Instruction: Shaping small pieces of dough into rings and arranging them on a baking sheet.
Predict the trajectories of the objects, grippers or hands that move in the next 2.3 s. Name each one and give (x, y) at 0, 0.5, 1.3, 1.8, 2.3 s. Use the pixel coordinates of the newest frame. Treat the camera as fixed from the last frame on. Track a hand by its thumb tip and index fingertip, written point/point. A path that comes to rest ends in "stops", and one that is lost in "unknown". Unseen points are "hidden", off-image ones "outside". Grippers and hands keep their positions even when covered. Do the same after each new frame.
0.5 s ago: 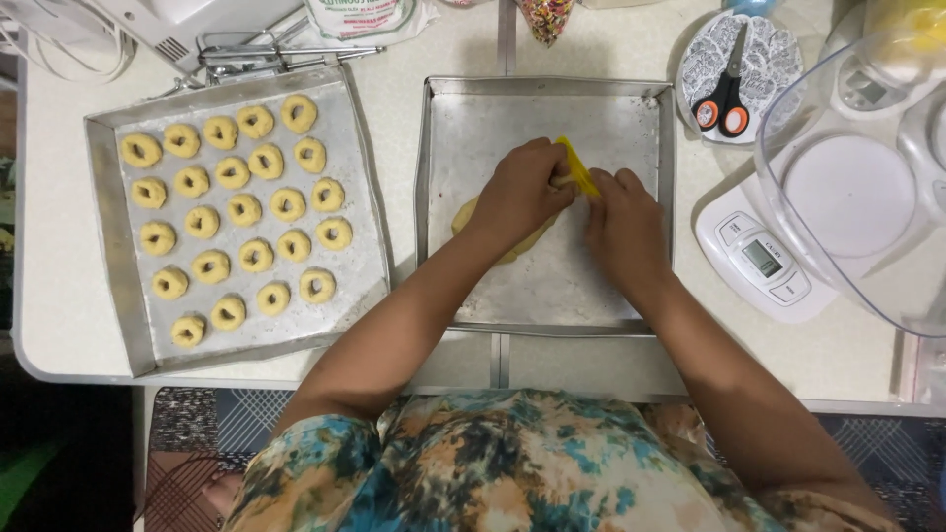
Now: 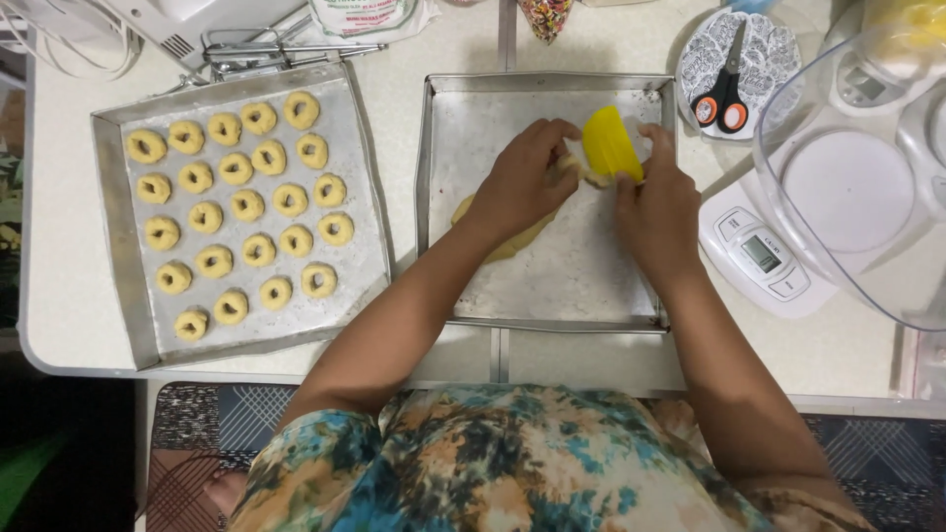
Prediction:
yellow plastic spatula: (613, 151) (608, 116) stops
small piece of dough: (572, 167) (570, 148) (563, 149) (571, 136) (572, 140)
left hand: (572, 172)/(576, 143) (563, 136)/(556, 146) (565, 141)/(561, 137) (572, 141)/(571, 116) (568, 137)/(560, 129)
right hand: (627, 177)/(645, 130) (568, 168)/(559, 121) (552, 161)/(553, 128) (569, 149)/(578, 120) (567, 149)/(570, 121)

